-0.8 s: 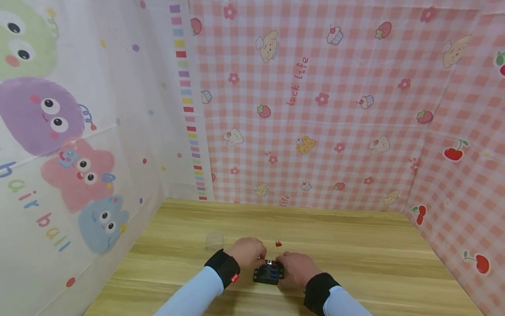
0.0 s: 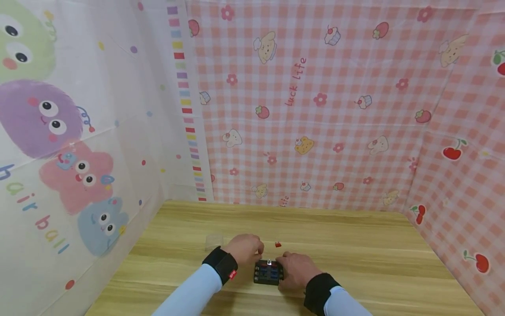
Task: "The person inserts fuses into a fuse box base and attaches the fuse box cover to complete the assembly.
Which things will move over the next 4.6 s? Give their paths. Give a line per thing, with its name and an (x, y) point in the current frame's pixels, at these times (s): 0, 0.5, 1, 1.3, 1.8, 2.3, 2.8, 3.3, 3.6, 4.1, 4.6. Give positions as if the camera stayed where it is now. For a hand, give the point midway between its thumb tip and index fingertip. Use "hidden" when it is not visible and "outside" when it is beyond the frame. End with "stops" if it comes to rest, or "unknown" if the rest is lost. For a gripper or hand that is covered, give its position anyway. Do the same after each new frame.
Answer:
right hand: (275, 268) (279, 259) (284, 251) (285, 249) (284, 248) (281, 244) (279, 244) stops

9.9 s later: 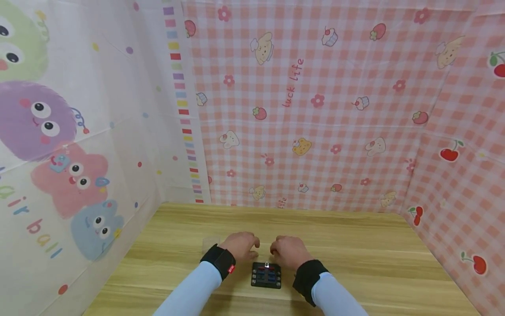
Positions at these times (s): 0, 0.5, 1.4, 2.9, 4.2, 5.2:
small red blade fuse: (273, 252) (271, 253) (267, 255) (262, 251) stops

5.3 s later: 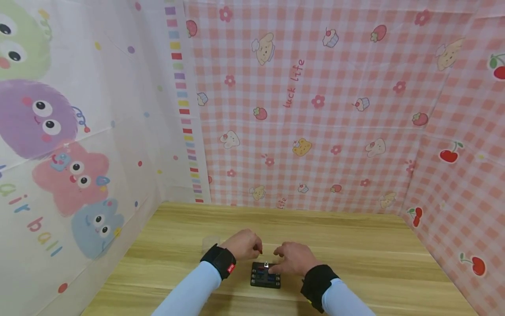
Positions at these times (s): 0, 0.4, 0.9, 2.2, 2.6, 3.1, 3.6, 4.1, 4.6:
small red blade fuse: (260, 251) (261, 251) (262, 254) (262, 265) (261, 269) (262, 272) (261, 274) hidden hidden
left hand: (258, 250) (259, 249) (260, 252) (261, 261) (260, 264) (260, 268) stops
right hand: (270, 258) (272, 265) (272, 271) stops

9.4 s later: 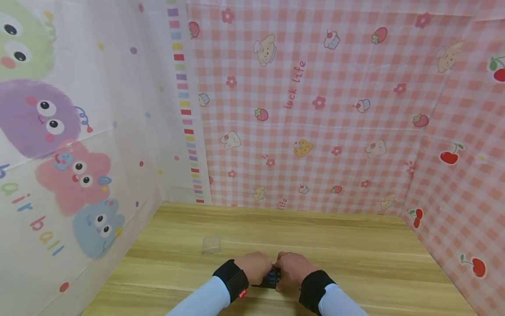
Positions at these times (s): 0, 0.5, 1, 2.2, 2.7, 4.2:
left hand: (261, 271) (258, 273) (258, 272) (248, 252) (236, 246) (219, 240)
right hand: (273, 275) (273, 275) (274, 275) (278, 266) (279, 266) (281, 269)

